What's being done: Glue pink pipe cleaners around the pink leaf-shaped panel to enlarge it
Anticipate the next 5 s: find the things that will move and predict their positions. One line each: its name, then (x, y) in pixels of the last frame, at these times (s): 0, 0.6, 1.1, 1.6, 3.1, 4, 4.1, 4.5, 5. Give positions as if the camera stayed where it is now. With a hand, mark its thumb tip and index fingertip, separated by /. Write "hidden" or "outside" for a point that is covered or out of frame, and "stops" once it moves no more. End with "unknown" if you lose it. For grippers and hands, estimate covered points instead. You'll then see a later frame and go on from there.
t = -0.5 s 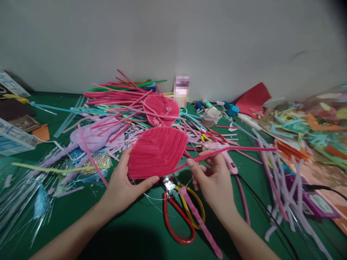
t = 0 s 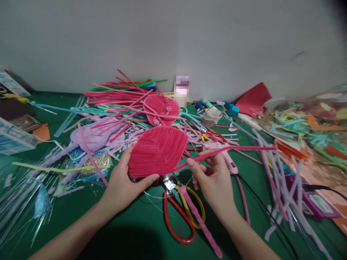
pink leaf-shaped panel with stem: (158, 152) (158, 151) (158, 151) (158, 151) (159, 150) (160, 151) (161, 151) (162, 151) (177, 139)
pink pipe cleaner: (222, 150) (222, 150) (222, 149) (222, 149) (208, 164) (210, 168) (211, 168) (215, 171) (222, 176)
left hand: (156, 171)/(141, 145) (156, 171)/(142, 146) (156, 171)/(143, 145) (156, 171)/(143, 146) (158, 170)/(144, 142) (160, 170)/(147, 146) (161, 171)/(147, 144) (162, 173)/(147, 144) (170, 177)/(171, 170)
right hand: (188, 159)/(200, 159) (189, 158)/(200, 159) (188, 159)/(200, 158) (188, 158)/(200, 159) (172, 172)/(172, 174) (171, 172)/(172, 175) (172, 171)/(173, 176) (172, 172)/(174, 177) (186, 156)/(176, 161)

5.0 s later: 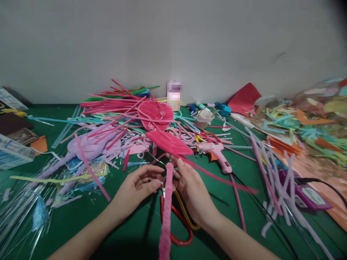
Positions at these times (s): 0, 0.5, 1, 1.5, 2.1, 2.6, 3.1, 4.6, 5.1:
pink leaf-shaped panel with stem: (169, 143) (161, 145) (154, 146) (149, 145) (151, 145) (152, 145) (152, 147) (139, 139) (139, 140)
pink pipe cleaner: (211, 176) (201, 200) (194, 200) (196, 178) (198, 170) (198, 167) (200, 162) (181, 174) (180, 173)
pink hot glue gun: (215, 152) (215, 152) (215, 152) (215, 152) (215, 152) (215, 152) (215, 152) (214, 150) (223, 143)
left hand: (163, 180)/(165, 173) (154, 170)/(153, 166) (149, 166)/(146, 174) (144, 163)/(142, 172) (144, 164)/(144, 172) (145, 166)/(143, 175) (152, 172)/(150, 170) (139, 159)/(137, 167) (138, 159)/(136, 167)
right hand: (177, 159)/(169, 165) (155, 185)/(150, 169) (153, 185)/(153, 179) (170, 172)/(173, 176) (176, 168)/(179, 173) (179, 166)/(180, 171) (184, 161)/(181, 163) (206, 159)/(219, 160) (212, 149)/(228, 145)

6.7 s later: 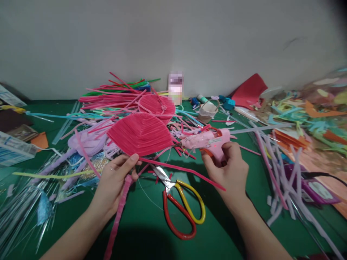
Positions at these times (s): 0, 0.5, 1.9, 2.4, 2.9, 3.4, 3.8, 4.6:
pink leaf-shaped panel with stem: (140, 134) (140, 135) (141, 135) (140, 134) (143, 136) (148, 140) stops
pink pipe cleaner: (183, 169) (184, 169) (183, 170) (185, 170) (193, 168) (199, 156) stops
pink hot glue gun: (212, 142) (211, 142) (211, 142) (209, 148) stops
left hand: (140, 155)/(138, 162) (140, 155)/(137, 162) (140, 155)/(138, 163) (139, 155)/(136, 163) (141, 156)/(140, 165) (146, 161)/(144, 170) (147, 162)/(146, 171) (145, 166)/(147, 163)
right hand: (204, 151)/(218, 152) (203, 153)/(218, 153) (201, 153)/(217, 153) (206, 153)/(219, 149) (186, 171)/(183, 170) (197, 157)/(196, 155) (198, 155)/(198, 154) (197, 154)/(196, 153)

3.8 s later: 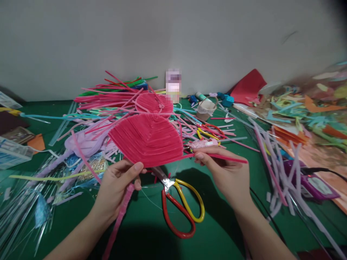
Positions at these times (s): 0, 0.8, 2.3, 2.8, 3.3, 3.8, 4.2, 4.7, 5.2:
pink leaf-shaped panel with stem: (147, 140) (147, 140) (147, 139) (147, 139) (147, 139) (143, 137) (123, 129) (144, 139) (149, 141)
pink pipe cleaner: (197, 155) (195, 154) (192, 155) (192, 155) (192, 154) (189, 147) (170, 125) (191, 147) (191, 150)
left hand: (143, 163)/(143, 171) (141, 166)/(144, 163) (141, 165)/(141, 163) (141, 163)/(141, 160) (140, 163)/(140, 164) (138, 160)/(135, 159) (127, 152)/(123, 153) (143, 166)/(142, 163) (148, 167)/(147, 173)
right hand: (196, 153)/(195, 153) (194, 153)/(194, 152) (193, 154)/(192, 153) (193, 154)/(192, 152) (192, 153)/(192, 152) (198, 147)/(211, 135) (174, 170)/(168, 166) (156, 183)/(154, 171) (163, 176)/(157, 169)

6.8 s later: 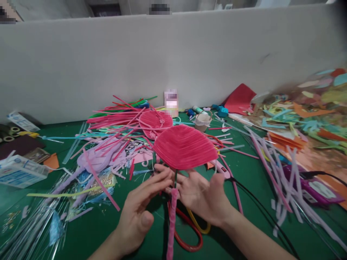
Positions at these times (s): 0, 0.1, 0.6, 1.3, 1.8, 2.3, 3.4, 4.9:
pink leaf-shaped panel with stem: (184, 147) (184, 146) (170, 159) (168, 158) (166, 163) (139, 170) (125, 162) (122, 170)
pink pipe cleaner: (146, 143) (145, 143) (128, 162) (128, 162) (127, 216) (149, 214) hidden hidden
left hand: (148, 215)/(169, 185) (142, 193)/(164, 190) (149, 174)/(154, 181) (119, 174)/(149, 184) (120, 163)/(143, 164) (133, 165)/(140, 160) (118, 177)/(114, 168) (115, 173)/(112, 155)
right hand: (219, 167)/(165, 162) (209, 155)/(166, 160) (182, 171)/(178, 185) (182, 169)/(177, 181) (184, 148)/(193, 170) (152, 129)/(160, 132) (201, 224)/(183, 199) unknown

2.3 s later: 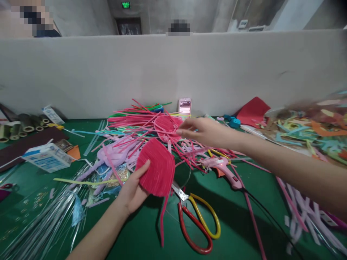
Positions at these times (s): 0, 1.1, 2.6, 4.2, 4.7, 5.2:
pink leaf-shaped panel with stem: (156, 168) (144, 159) (141, 165) (156, 183) (156, 182) (154, 180)
scissors with red and yellow handles: (191, 209) (190, 211) hidden (208, 187) (206, 187) (209, 184)
left hand: (151, 162)/(157, 159) (138, 171)/(135, 162) (136, 167)/(133, 151) (153, 184)/(152, 173) (154, 183)/(149, 167) unknown
right hand: (176, 131)/(180, 135) (210, 229)/(192, 202) unknown

